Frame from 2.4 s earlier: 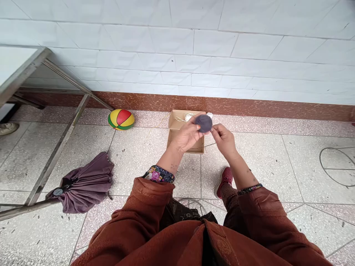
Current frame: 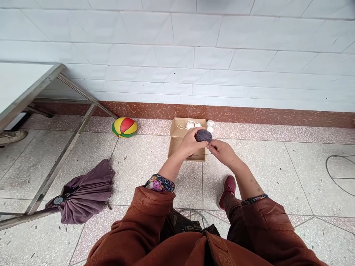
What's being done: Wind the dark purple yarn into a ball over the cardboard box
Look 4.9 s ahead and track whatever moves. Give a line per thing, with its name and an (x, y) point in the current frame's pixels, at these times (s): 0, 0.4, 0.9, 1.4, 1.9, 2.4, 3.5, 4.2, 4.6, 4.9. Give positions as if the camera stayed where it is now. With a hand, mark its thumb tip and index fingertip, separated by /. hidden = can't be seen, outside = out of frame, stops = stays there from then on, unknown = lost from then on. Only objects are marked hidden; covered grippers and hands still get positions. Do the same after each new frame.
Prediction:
large dark purple yarn ball: (204, 136) (209, 149) (201, 134) (212, 152) (203, 135) (209, 147) (214, 148) (206, 143) (210, 137) (198, 133)
left hand: (207, 143)/(206, 131) (210, 158)/(214, 133) (207, 141)/(203, 131) (211, 161)/(218, 135) (201, 133)/(205, 127) (211, 151)/(211, 136) (213, 157)/(216, 135) (207, 151)/(210, 136) (213, 145)/(210, 131) (202, 140)/(198, 128)
right hand: (208, 147)/(209, 150) (215, 137)/(215, 141) (205, 148)/(207, 152) (212, 139)/(213, 143) (213, 140)/(214, 144) (215, 138)/(215, 141) (217, 135)/(218, 140) (216, 139)/(216, 143) (211, 141)/(211, 144) (205, 149)/(207, 153)

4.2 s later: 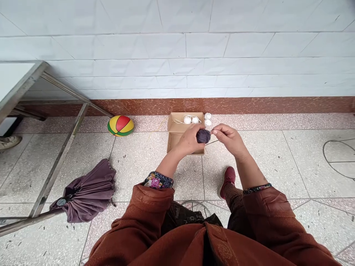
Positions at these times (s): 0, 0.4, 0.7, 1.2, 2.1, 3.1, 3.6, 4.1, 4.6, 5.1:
large dark purple yarn ball: (203, 136) (206, 130) (194, 126) (210, 139) (205, 132) (199, 131) (203, 130) (203, 137) (198, 126) (208, 140)
left hand: (204, 145)/(206, 129) (209, 138)/(205, 124) (199, 134)/(194, 122) (208, 147)/(211, 127) (204, 137)/(205, 122) (202, 138)/(199, 122) (201, 131)/(205, 122) (203, 145)/(205, 126) (201, 132)/(198, 121) (206, 148)/(211, 128)
right hand: (212, 131)/(212, 136) (208, 133)/(208, 137) (202, 143)/(204, 146) (214, 127)/(214, 132) (210, 130)/(210, 134) (204, 138)/(204, 140) (209, 131)/(209, 135) (208, 132)/(208, 136) (203, 138)/(204, 142) (214, 127)/(215, 131)

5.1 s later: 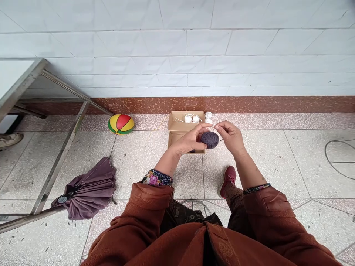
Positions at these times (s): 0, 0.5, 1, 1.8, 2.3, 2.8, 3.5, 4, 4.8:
large dark purple yarn ball: (209, 140) (198, 128) (207, 136) (202, 130) (208, 139) (202, 133) (204, 137) (197, 126) (203, 134)
left hand: (206, 148)/(212, 127) (201, 136)/(198, 119) (205, 144)/(210, 124) (201, 137)/(202, 117) (206, 147)/(209, 121) (203, 142)/(203, 119) (205, 145)/(207, 122) (200, 133)/(195, 114) (204, 142)/(205, 119)
right hand: (215, 126)/(216, 130) (205, 140)/(205, 142) (211, 128)/(211, 132) (207, 129)/(209, 134) (212, 126)/(212, 131) (209, 131)/(209, 134) (212, 128)/(212, 132) (203, 137)/(203, 140) (212, 128)/(212, 132)

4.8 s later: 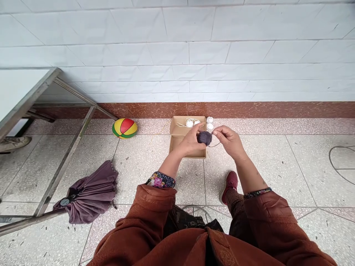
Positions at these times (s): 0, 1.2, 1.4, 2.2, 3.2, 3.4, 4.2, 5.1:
large dark purple yarn ball: (204, 138) (201, 134) (210, 143) (211, 144) (213, 141) (210, 136) (211, 141) (210, 142)
left hand: (206, 147)/(206, 124) (203, 141)/(200, 122) (209, 150)/(213, 128) (209, 152)/(215, 128) (213, 150)/(215, 131) (211, 142)/(212, 127) (210, 141)/(216, 130) (211, 150)/(211, 134)

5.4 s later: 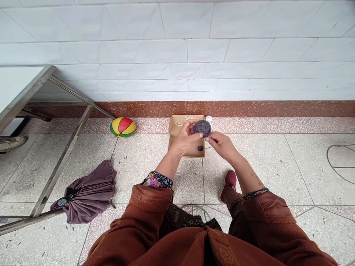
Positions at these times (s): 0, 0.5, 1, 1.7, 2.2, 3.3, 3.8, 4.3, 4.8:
large dark purple yarn ball: (202, 129) (209, 137) (208, 143) (209, 144) (199, 132) (208, 136) (206, 143) (196, 129) (201, 129)
left hand: (204, 135)/(199, 123) (208, 144)/(207, 131) (209, 150)/(209, 136) (209, 151)/(209, 137) (203, 139)/(199, 127) (207, 144)/(207, 128) (206, 149)/(207, 129) (200, 135)/(194, 118) (203, 134)/(201, 118)
right hand: (207, 138)/(208, 142) (213, 130)/(213, 135) (212, 133)/(213, 137) (213, 132)/(213, 136) (203, 143)/(205, 147) (211, 132)/(213, 137) (212, 132)/(213, 136) (203, 141)/(202, 144) (207, 135)/(207, 139)

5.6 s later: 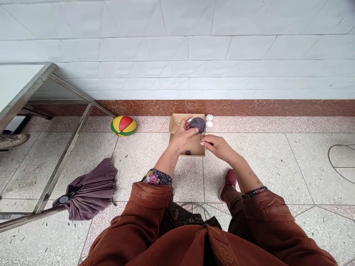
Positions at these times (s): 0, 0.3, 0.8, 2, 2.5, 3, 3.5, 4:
large dark purple yarn ball: (197, 126) (205, 140) (196, 130) (203, 130) (205, 134) (210, 142) (207, 132) (209, 142)
left hand: (199, 130)/(195, 116) (205, 146)/(206, 126) (199, 136)/(195, 119) (203, 135)/(207, 124) (208, 139)/(208, 125) (211, 147)/(212, 126) (207, 137)/(206, 125) (207, 148)/(211, 130)
right hand: (201, 142)/(202, 145) (213, 130)/(213, 133) (204, 140)/(205, 143) (209, 132)/(210, 136) (209, 135)/(209, 138) (212, 131)/(212, 135) (208, 136)/(207, 137) (211, 133)/(211, 136)

